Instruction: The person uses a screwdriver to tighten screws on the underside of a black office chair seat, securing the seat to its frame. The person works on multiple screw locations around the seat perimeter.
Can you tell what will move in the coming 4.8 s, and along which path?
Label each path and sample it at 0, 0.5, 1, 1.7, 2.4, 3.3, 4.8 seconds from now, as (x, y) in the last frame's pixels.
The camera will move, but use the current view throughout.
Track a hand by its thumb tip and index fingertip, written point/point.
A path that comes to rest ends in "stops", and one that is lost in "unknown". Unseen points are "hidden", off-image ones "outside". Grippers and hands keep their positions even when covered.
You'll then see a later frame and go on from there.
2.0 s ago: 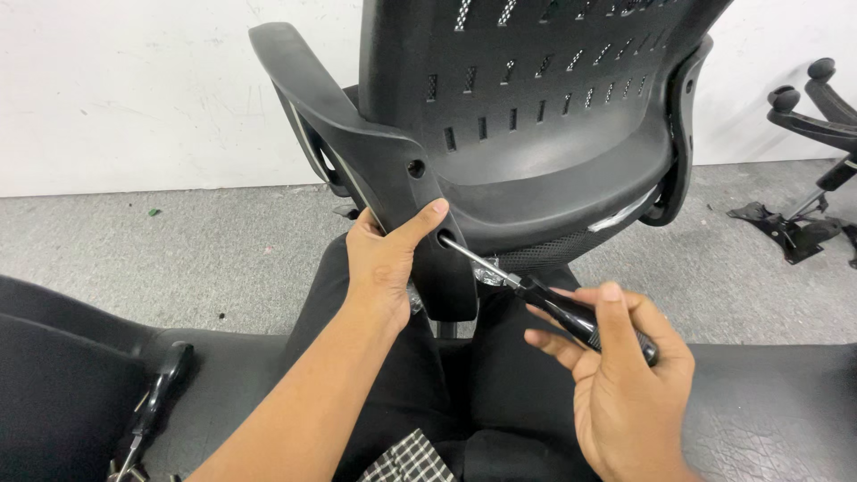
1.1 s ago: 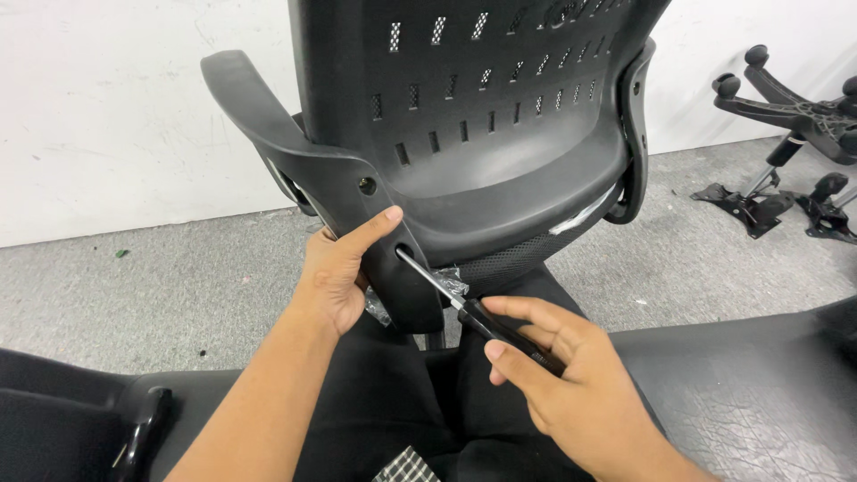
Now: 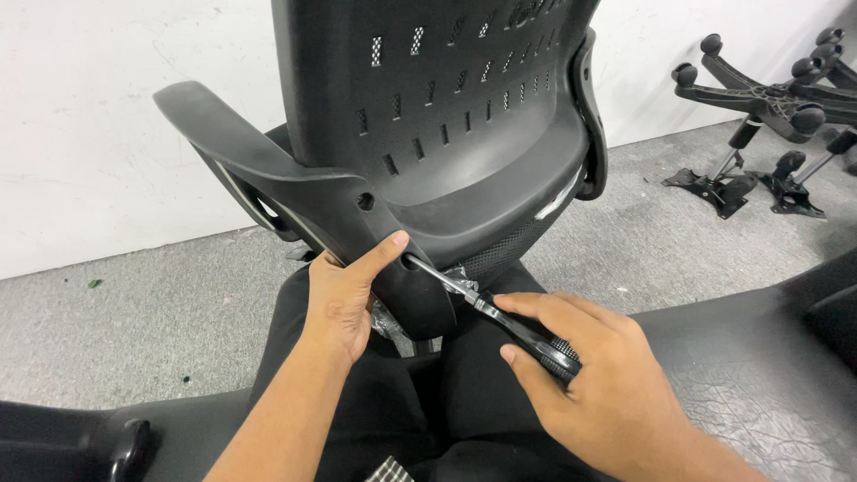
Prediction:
black-handled screwdriver: (498, 317) (476, 311) (477, 307) (482, 293) (456, 299) (445, 300) (484, 280)
left hand: (401, 242)/(389, 232) (401, 239)/(388, 232) (397, 244)/(380, 233) (389, 231)/(378, 225) (394, 229)/(371, 222) (374, 227)/(360, 225) (392, 231)/(384, 229)
right hand: (505, 356)/(500, 304) (482, 348)/(478, 298) (491, 332)/(483, 302) (487, 299)/(494, 281) (470, 351)/(450, 318) (447, 337)/(438, 330) (498, 288)/(506, 274)

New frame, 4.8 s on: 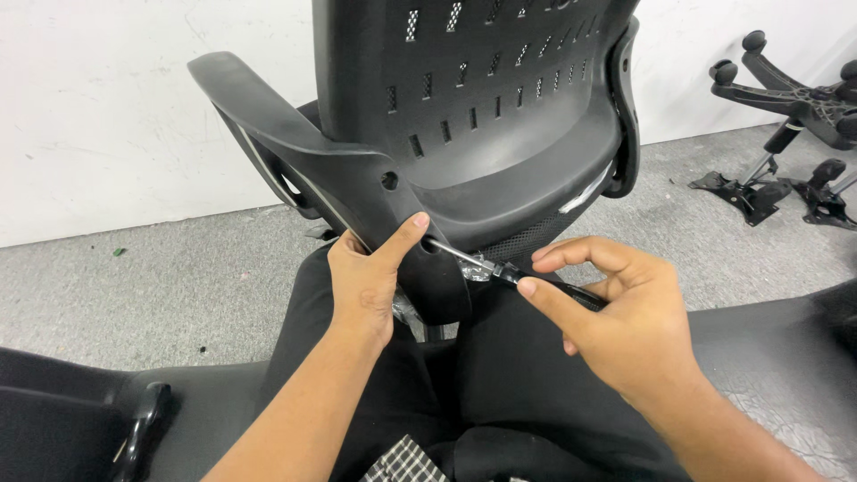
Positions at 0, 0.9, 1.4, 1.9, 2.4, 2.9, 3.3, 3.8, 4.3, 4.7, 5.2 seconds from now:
black-handled screwdriver: (514, 276) (524, 293) (511, 294) (527, 273) (496, 305) (512, 273) (523, 271) (508, 292) (517, 261) (515, 278) (500, 300)
left hand: (420, 222)/(411, 220) (439, 225)/(421, 218) (434, 223)/(415, 218) (433, 225)/(418, 220) (427, 223)/(411, 218) (427, 222)/(410, 218) (431, 224)/(414, 218) (426, 224)/(408, 217) (423, 224)/(408, 215) stops
right hand: (529, 285)/(537, 271) (551, 301)/(543, 305) (506, 359)/(505, 282) (535, 302)/(535, 264) (490, 382)/(488, 295) (525, 313)/(520, 251) (533, 303)/(533, 257) (513, 320)/(513, 301) (538, 300)/(536, 253) (531, 315)/(530, 269) (491, 328)/(498, 316)

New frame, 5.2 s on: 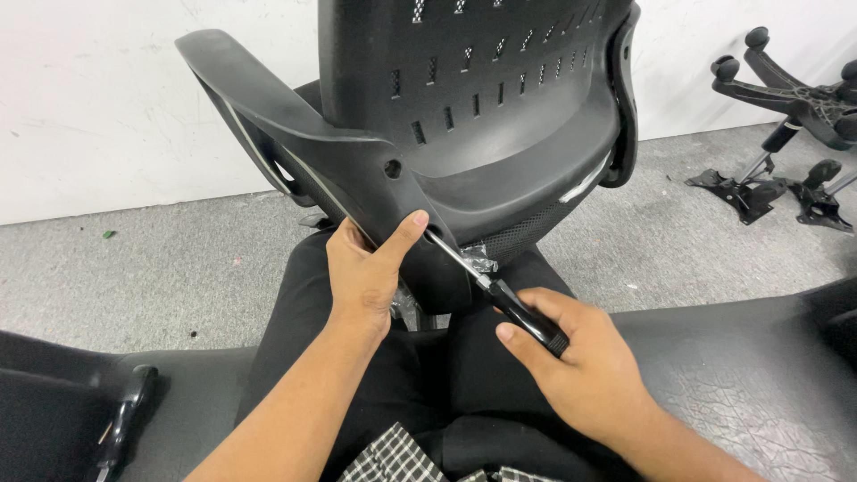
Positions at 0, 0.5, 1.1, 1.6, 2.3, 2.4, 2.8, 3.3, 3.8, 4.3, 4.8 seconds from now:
black-handled screwdriver: (501, 295) (496, 292) (519, 283) (514, 299) (541, 284) (536, 287) (522, 295) (558, 268) (513, 306) (532, 278) (489, 307)
left hand: (422, 218)/(405, 209) (418, 217)/(405, 207) (435, 218)/(415, 198) (436, 219)/(415, 202) (462, 225)/(439, 207) (456, 223)/(433, 207) (444, 219)/(423, 208) (462, 220)/(440, 207) (444, 217)/(421, 213) (440, 220)/(416, 208) (414, 223)/(399, 214)
right hand: (491, 322)/(498, 310) (498, 340)/(499, 317) (547, 327)/(545, 302) (528, 358)/(534, 346) (570, 327)/(579, 319) (540, 342)/(555, 330) (533, 357)/(552, 350) (586, 304)/(600, 284) (521, 365)/(533, 364) (559, 316)/(576, 290) (494, 360)/(501, 363)

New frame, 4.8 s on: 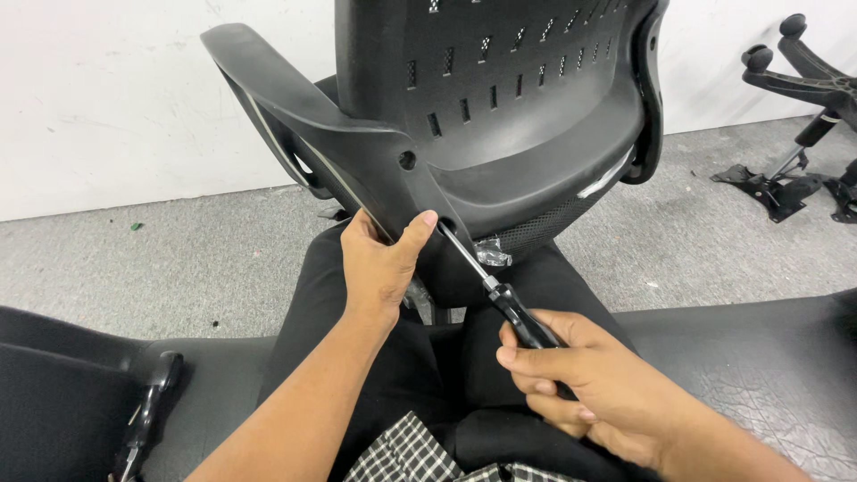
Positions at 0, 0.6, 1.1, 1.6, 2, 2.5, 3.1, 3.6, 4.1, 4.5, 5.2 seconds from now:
black-handled screwdriver: (505, 301) (517, 284) (536, 269) (513, 278) (512, 281) (516, 272) (514, 275) (490, 289) (516, 276) (510, 280) (518, 276)
right hand: (510, 355)/(517, 358) (524, 331)/(552, 314) (553, 311)/(562, 272) (525, 315)/(522, 280) (515, 316)/(514, 290) (520, 309)/(533, 269) (514, 306)/(528, 253) (478, 338)/(491, 277) (520, 308)/(540, 259) (496, 328)/(517, 273) (516, 311)/(538, 275)

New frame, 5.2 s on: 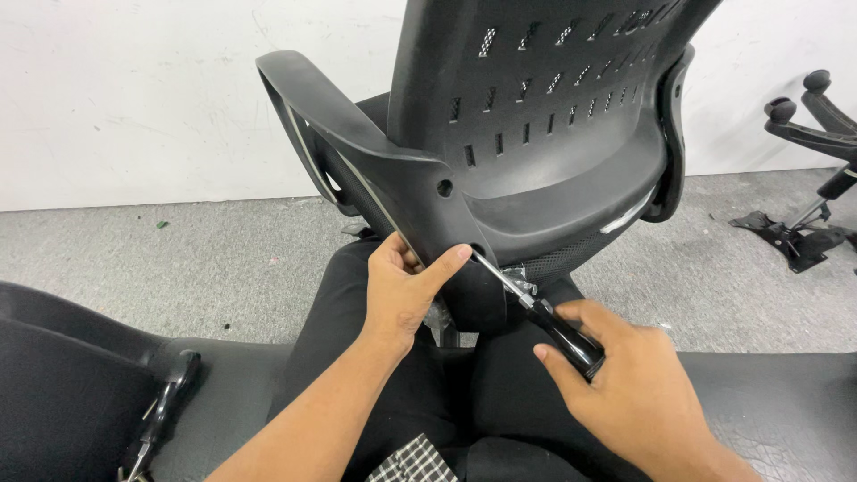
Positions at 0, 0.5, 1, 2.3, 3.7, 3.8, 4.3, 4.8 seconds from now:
left hand: (463, 253)/(445, 241) (463, 243)/(454, 239) (459, 241)/(451, 239) (462, 230)/(450, 219) (469, 226)/(456, 213) stops
right hand: (537, 348)/(559, 314) (524, 368)/(549, 341) (526, 371)/(545, 352) (539, 349)/(558, 269) (560, 339)/(567, 316) (559, 337)/(569, 303) (577, 333)/(549, 334) (562, 358)/(578, 314)

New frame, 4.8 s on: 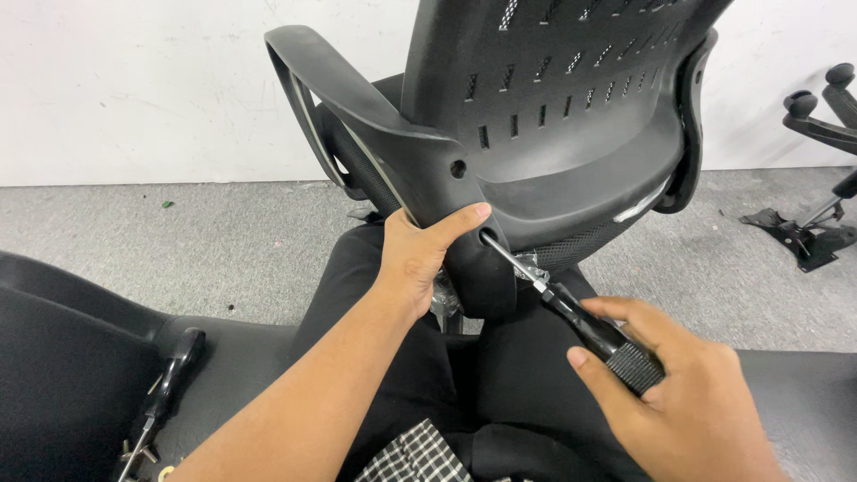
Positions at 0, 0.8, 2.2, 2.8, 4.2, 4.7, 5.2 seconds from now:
black-handled screwdriver: (568, 309) (573, 280) (553, 300) (567, 289) (650, 264) (604, 261) (529, 221)
black office chair: (516, 143) (514, 143) (515, 142) (513, 140) (507, 138) (494, 134) (516, 138)
left hand: (484, 212)/(471, 200) (482, 212)/(470, 199) (481, 213)/(469, 200) (484, 212)/(471, 200) (426, 196)/(414, 187) (372, 180)/(367, 180) (447, 207)/(428, 206)
right hand: (575, 352)/(593, 307) (585, 312)/(592, 271) (554, 339)/(572, 321) (577, 323)/(592, 301) (663, 307)/(679, 300) (621, 303)/(631, 274) (540, 254)/(544, 225)

